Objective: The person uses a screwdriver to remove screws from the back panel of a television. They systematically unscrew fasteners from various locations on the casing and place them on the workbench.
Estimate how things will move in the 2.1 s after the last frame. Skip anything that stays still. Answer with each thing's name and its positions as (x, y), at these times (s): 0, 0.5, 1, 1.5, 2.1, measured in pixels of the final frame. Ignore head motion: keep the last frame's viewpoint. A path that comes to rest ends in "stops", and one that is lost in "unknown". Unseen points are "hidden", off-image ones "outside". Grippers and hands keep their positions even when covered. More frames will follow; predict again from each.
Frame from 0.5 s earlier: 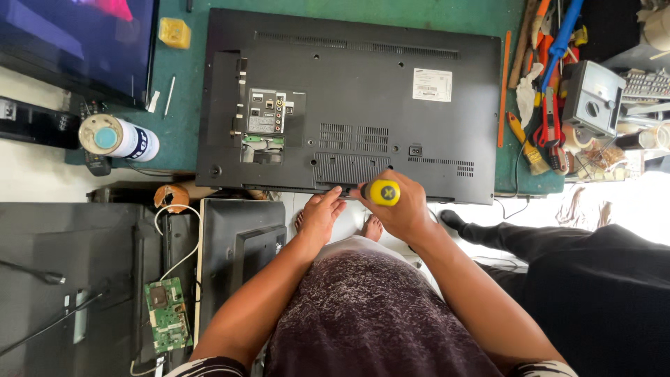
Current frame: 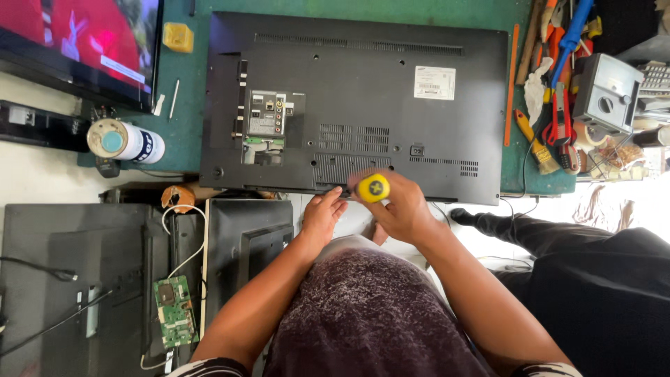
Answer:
yellow-handled screwdriver: (373, 188) (376, 190) (370, 196) (358, 193) (358, 195)

